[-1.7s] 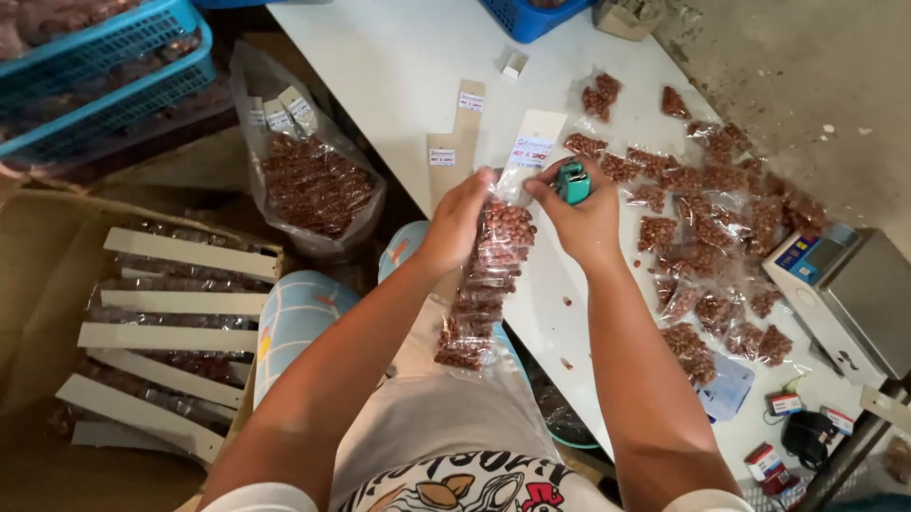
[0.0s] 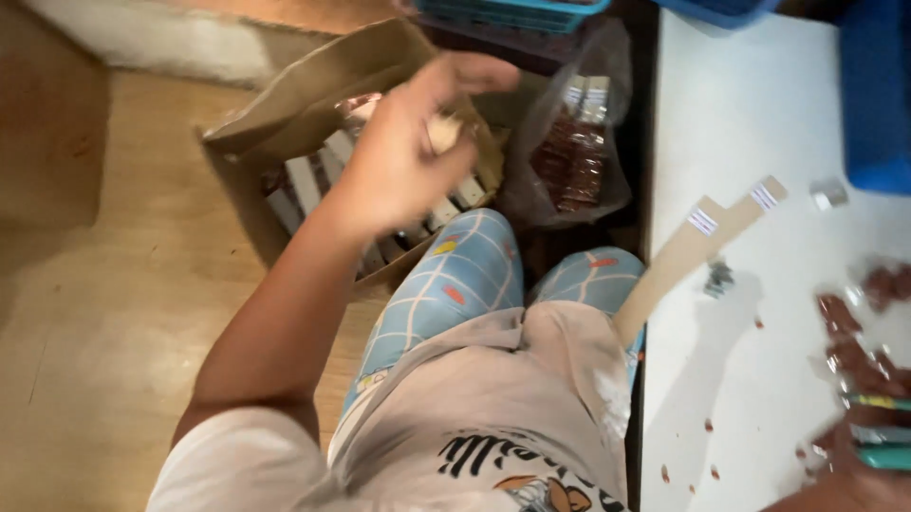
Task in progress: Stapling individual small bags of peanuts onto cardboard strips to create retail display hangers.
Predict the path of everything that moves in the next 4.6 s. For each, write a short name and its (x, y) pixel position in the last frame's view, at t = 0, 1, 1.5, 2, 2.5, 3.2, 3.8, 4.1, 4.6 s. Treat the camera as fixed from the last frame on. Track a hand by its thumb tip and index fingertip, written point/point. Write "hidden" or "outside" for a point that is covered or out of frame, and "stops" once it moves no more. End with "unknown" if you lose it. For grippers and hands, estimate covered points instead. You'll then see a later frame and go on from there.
green stapler: hidden (790, 378) (816, 275) (790, 400) (768, 358) (734, 345) (762, 321) (733, 331) (735, 396)
cardboard strip full of peanut bags: (406, 125) (434, 125) stops
labelled cardboard strip: (666, 273) (666, 248) (645, 253) (658, 223) (718, 165) (811, 228) (888, 252) outside (790, 241)
small bag of peanuts: (822, 302) (822, 302) (793, 310) (779, 357) (711, 334) (652, 337) (667, 325) (658, 332) (645, 342)
small bag of peanuts: hidden hidden hidden (757, 409) (757, 409) (757, 409) (757, 409) (757, 409) (707, 394)
left hand: (470, 156)/(514, 83) (618, 324)/(608, 288) (592, 304)/(576, 283) (612, 274)/(595, 264) (622, 261)/(627, 233) (680, 310)/(689, 299) (692, 302)/(704, 291) (707, 332)/(722, 314) (674, 311)/(681, 289)

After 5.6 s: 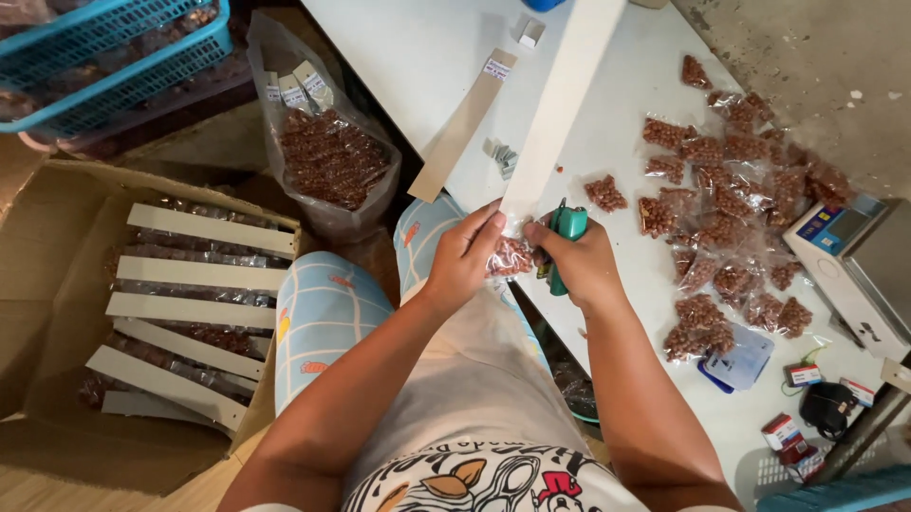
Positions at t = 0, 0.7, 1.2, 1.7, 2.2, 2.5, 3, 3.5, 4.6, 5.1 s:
green stapler: (567, 235) (568, 205) (594, 229) (560, 226) (589, 199) (550, 205) (725, 219) (587, 239) (549, 200) (598, 195)
labelled cardboard strip: (561, 100) (579, 186) (460, 142) (531, 122) (555, 120) (615, 127) (509, 161) (491, 157) (535, 129) (536, 148)
small bag of peanuts: (510, 256) (482, 269) (465, 277) hidden hidden hidden hidden hidden hidden hidden
small bag of peanuts: (605, 192) (605, 192) (597, 206) (505, 257) (509, 253) (501, 264) (488, 280) (473, 271) hidden hidden
small bag of peanuts: (656, 216) (656, 216) (656, 216) (656, 216) (656, 216) (656, 216) (656, 216) (523, 269) (501, 258) (522, 274)
left hand: (503, 223)/(507, 205) (527, 231)/(538, 204) (465, 238)/(460, 234) (480, 212)/(492, 227) (507, 230)/(508, 208) (514, 238)/(524, 200) (497, 247)/(488, 254) (478, 236)/(476, 223) (489, 227)/(497, 196) (505, 248)/(509, 228)
right hand: (530, 230)/(542, 235) (619, 151)/(584, 178) (585, 237)/(598, 224) (525, 227)/(534, 229) (607, 152)/(589, 176) (610, 148)/(570, 178) (699, 223)/(710, 227) (558, 258)/(556, 244) (593, 141)/(560, 172) (612, 159)/(597, 176)

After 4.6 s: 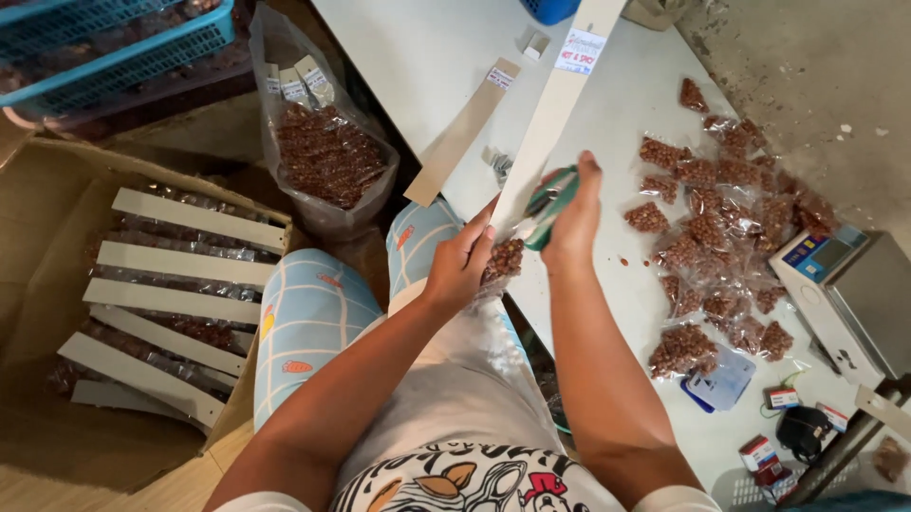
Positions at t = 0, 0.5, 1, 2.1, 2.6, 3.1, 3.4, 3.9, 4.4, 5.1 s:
green stapler: (549, 206) (596, 204) (654, 235) (558, 215) (728, 277) (580, 238) (551, 216) (551, 208) (682, 253) (560, 219)
labelled cardboard strip: (541, 135) (539, 154) (484, 183) (585, 180) (467, 202) (506, 196) (516, 189) (541, 205) (490, 218) (516, 202)
small bag of peanuts: (501, 260) (520, 277) (478, 267) hidden hidden hidden hidden hidden hidden hidden
small bag of peanuts: (645, 218) (645, 218) (622, 241) (520, 269) (471, 269) hidden hidden hidden hidden hidden
small bag of peanuts: hidden hidden hidden hidden (674, 294) (513, 278) (498, 258) (514, 259) (489, 260) hidden
left hand: (490, 230)/(499, 199) (504, 251)/(508, 232) (473, 235)/(467, 223) (523, 244)/(533, 209) (469, 237)/(456, 230) (498, 232)/(494, 226) (499, 229)/(503, 219) (514, 233)/(524, 203) (485, 228)/(488, 229) (484, 212)/(495, 210)
right hand: (597, 151)/(562, 179) (612, 170)/(596, 186) (629, 245)/(632, 241) (612, 167)/(570, 186) (709, 272)/(736, 285) (554, 245)/(559, 238) (515, 223)/(526, 217) (596, 156)/(569, 177) (662, 264)/(687, 267) (520, 226)/(532, 222)

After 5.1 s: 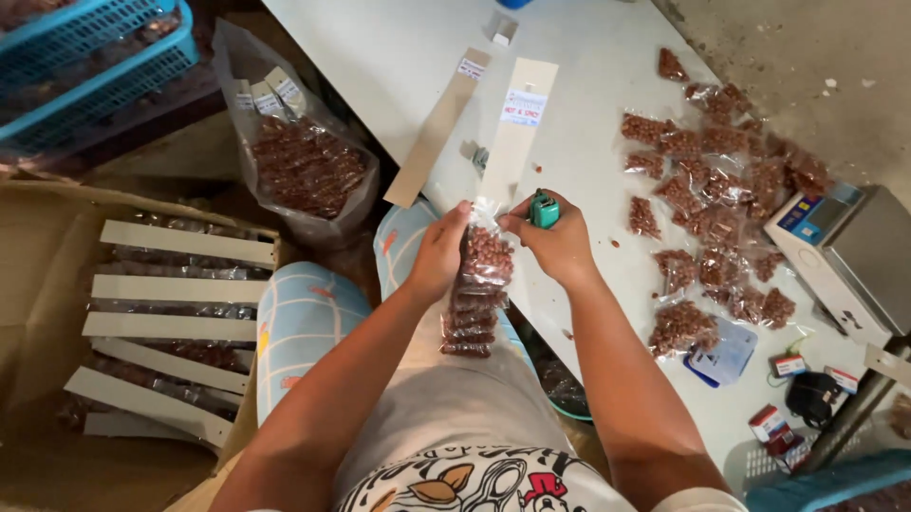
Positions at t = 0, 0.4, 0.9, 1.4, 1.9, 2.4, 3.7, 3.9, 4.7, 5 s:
green stapler: (542, 212) (568, 189) (549, 186) (673, 212) (555, 192) (558, 194) (658, 308) (677, 275) (574, 177) (536, 176)
labelled cardboard strip: (497, 199) (500, 198) (501, 201) (453, 213) (501, 216) (502, 216) (456, 238) (471, 233) (490, 233) (492, 233)
small bag of peanuts: (487, 253) (491, 251) (504, 253) (458, 245) hidden hidden hidden hidden hidden hidden
small bag of peanuts: (642, 218) (642, 218) (642, 218) (642, 218) (501, 240) (511, 241) (466, 240) (476, 239) hidden hidden
small bag of peanuts: hidden hidden hidden hidden hidden hidden hidden (660, 350) (496, 233) (501, 237)
left hand: (466, 212)/(478, 209) (484, 218)/(486, 200) (496, 226)/(494, 202) (455, 205)/(444, 203) (478, 200)/(489, 201) (490, 216)/(495, 194) (451, 199)/(446, 204) (466, 197)/(459, 193) (491, 206)/(492, 184) (497, 211)/(506, 184)
right hand: (503, 223)/(515, 218) (575, 146)/(554, 168) (588, 136)/(571, 163) (659, 227)/(675, 223) (522, 210)/(531, 199) (518, 202)/(535, 195) (638, 318)/(668, 323) (642, 286)/(669, 277) (575, 136)/(559, 153) (593, 132)/(558, 162)

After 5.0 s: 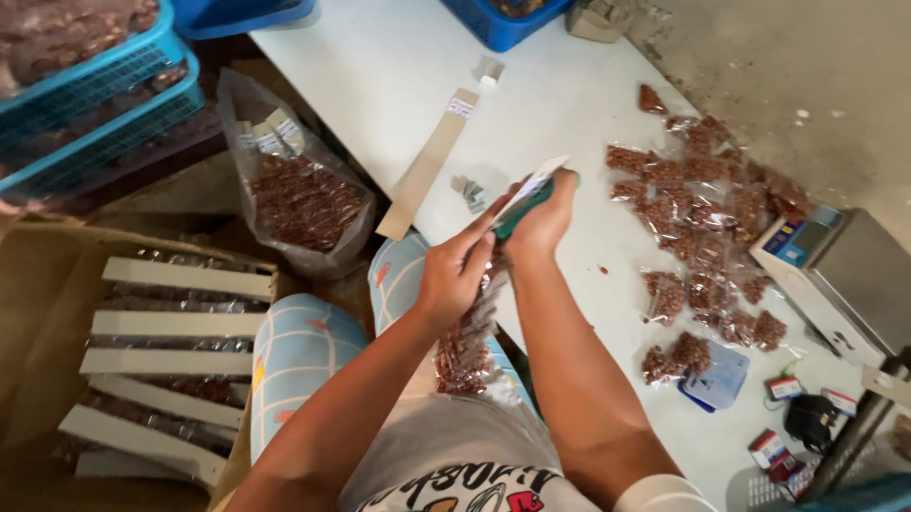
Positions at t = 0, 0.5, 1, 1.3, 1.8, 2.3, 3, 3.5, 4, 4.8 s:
green stapler: (524, 208) (619, 194) (556, 215) (510, 198) (496, 186) (552, 216) (465, 398) (439, 397) (441, 362) (437, 330)
labelled cardboard strip: (484, 263) (452, 277) (462, 273) (467, 270) (469, 275) (452, 235) (436, 236) (436, 234) (440, 231) (448, 234)
small bag of peanuts: (492, 267) (453, 264) hidden hidden hidden hidden hidden hidden hidden hidden
small bag of peanuts: (626, 159) (626, 159) (493, 262) (474, 250) (481, 249) (446, 200) (434, 187) (437, 185) (440, 188) (448, 195)
left hand: (487, 243)/(495, 217) (443, 230)/(440, 232) (461, 218)/(461, 206) (467, 220)/(466, 208) (468, 221)/(474, 192) (418, 173)/(435, 184) (400, 158)/(416, 158) (405, 155)/(421, 158) (408, 159)/(424, 162) (428, 159)/(443, 167)
right hand: (575, 166)/(544, 194) (608, 204)/(620, 191) (529, 234)/(535, 217) (476, 213)/(501, 198) (555, 122)/(528, 153) (562, 198)/(574, 188) (504, 401)/(462, 349) (486, 389)/(459, 355) (485, 374)/(466, 338) (473, 335)/(463, 301)

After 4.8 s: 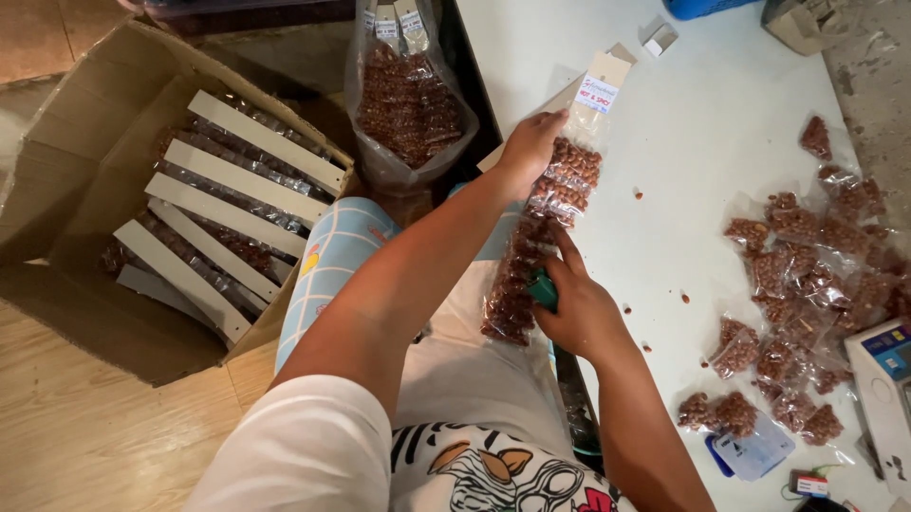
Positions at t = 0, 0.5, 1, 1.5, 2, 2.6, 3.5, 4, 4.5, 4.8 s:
green stapler: (544, 290) (641, 291) (690, 309) (676, 365) (699, 384) (727, 393) stops
labelled cardboard strip: (557, 199) (523, 186) (244, 75) (305, 151) stops
labelled cardboard strip: (552, 108) (552, 108) (552, 108) (556, 127) (547, 103) (533, 105) (533, 98) (532, 111) (546, 111) (547, 113)
small bag of peanuts: (575, 159) (521, 205) hidden hidden hidden hidden hidden hidden hidden hidden
left hand: (571, 114)/(575, 129) (504, 149)/(519, 141) (234, 92)/(229, 79) (477, 169)/(451, 163) (478, 170)/(466, 170) (474, 174)/(462, 175) (468, 169)/(458, 169) (464, 167)/(457, 166) (487, 190)/(494, 150) (509, 303)/(510, 286)
right hand: (538, 307)/(541, 271) (648, 267)/(668, 244) (715, 291)/(736, 265) (640, 370)/(645, 355) (653, 379)/(693, 393) (524, 217)/(524, 208) (606, 292)/(613, 292) (584, 369)/(596, 358) (591, 361)/(595, 354) (593, 361)/(596, 356)

